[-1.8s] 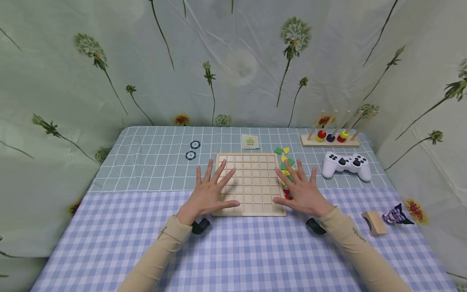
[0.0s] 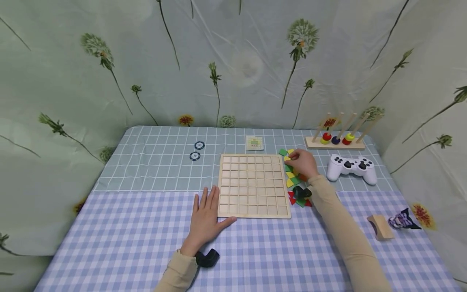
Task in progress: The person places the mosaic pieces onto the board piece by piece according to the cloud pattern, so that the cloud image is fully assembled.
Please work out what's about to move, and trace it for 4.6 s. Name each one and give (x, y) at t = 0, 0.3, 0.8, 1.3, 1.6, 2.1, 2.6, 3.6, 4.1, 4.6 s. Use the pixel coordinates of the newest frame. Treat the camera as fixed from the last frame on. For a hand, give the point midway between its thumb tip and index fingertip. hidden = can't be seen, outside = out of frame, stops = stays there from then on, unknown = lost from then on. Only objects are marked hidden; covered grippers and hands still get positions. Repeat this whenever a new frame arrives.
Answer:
yellow mosaic tile: (287, 158) (287, 154) (254, 161) (243, 166) stops
orange square tile: hidden hidden (304, 177) (304, 177) (304, 177) (304, 177) (304, 177) (294, 170) (255, 165) (250, 166)
right hand: (287, 160) (284, 156) (253, 161) (241, 165) (241, 165) (257, 160) (296, 167) (293, 172) (256, 164) (249, 164)

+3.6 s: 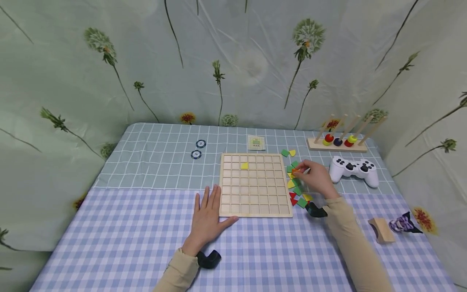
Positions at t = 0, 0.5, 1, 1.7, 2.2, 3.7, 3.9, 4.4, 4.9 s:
orange square tile: (296, 171) (257, 165) (251, 166) stops
yellow mosaic tile: (293, 152) (293, 152) (293, 152) (293, 152) (293, 152) (261, 165) stops
right hand: (295, 173) (258, 164) (251, 164) (275, 156) (292, 152) (260, 165) (258, 164) (261, 166) (284, 168)

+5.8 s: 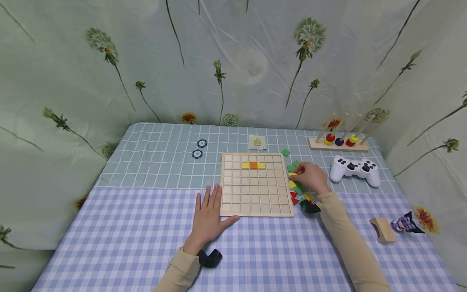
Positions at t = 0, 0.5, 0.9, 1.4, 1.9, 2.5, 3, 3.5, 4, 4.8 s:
yellow mosaic tile: (293, 174) (282, 168) (252, 168) (237, 173) stops
green square tile: (285, 152) (285, 152) (285, 152) (285, 152) (285, 152) (285, 152) (286, 152) (289, 155) (291, 154) (249, 169)
right hand: (292, 176) (278, 169) (252, 169) (235, 172) (236, 173) (263, 160) (284, 152) (287, 156) (288, 155) (249, 171)

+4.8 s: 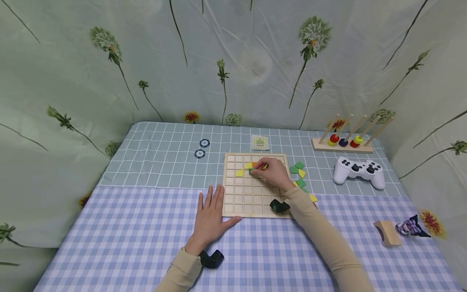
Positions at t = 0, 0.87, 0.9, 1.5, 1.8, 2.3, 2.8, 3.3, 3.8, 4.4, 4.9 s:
green square tile: (294, 170) (294, 170) (294, 170) (294, 170) (294, 170) (294, 170) (293, 170) (293, 168) (278, 167) (256, 173) (256, 173)
right hand: (252, 172) (247, 173) (247, 173) (273, 167) (290, 168) (294, 172) (295, 172) (295, 169) (278, 164) (255, 171) (256, 172)

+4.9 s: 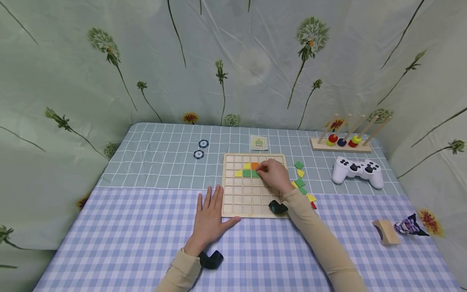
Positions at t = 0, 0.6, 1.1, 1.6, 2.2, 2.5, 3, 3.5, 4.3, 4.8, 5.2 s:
green square tile: (298, 165) (299, 165) (299, 164) (292, 165) (265, 173) stops
right hand: (255, 172) (286, 165) (299, 166) (291, 166) (266, 172) (263, 172) (263, 173) (284, 170) (297, 174) stops

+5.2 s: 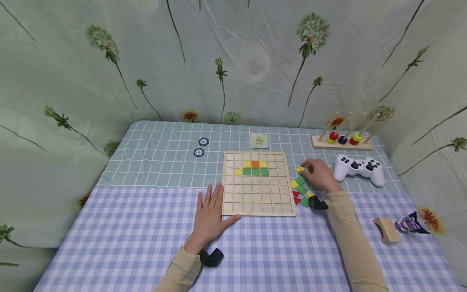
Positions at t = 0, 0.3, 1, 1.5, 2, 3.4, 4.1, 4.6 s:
yellow mosaic tile: (300, 170) (302, 170) (282, 168) (272, 172) stops
yellow mosaic tile: (295, 184) (295, 184) hidden hidden hidden (294, 183) (296, 172) (293, 170)
right hand: (301, 171) (302, 172) (280, 170) (272, 171) (273, 172) (293, 184) (298, 174) (292, 171)

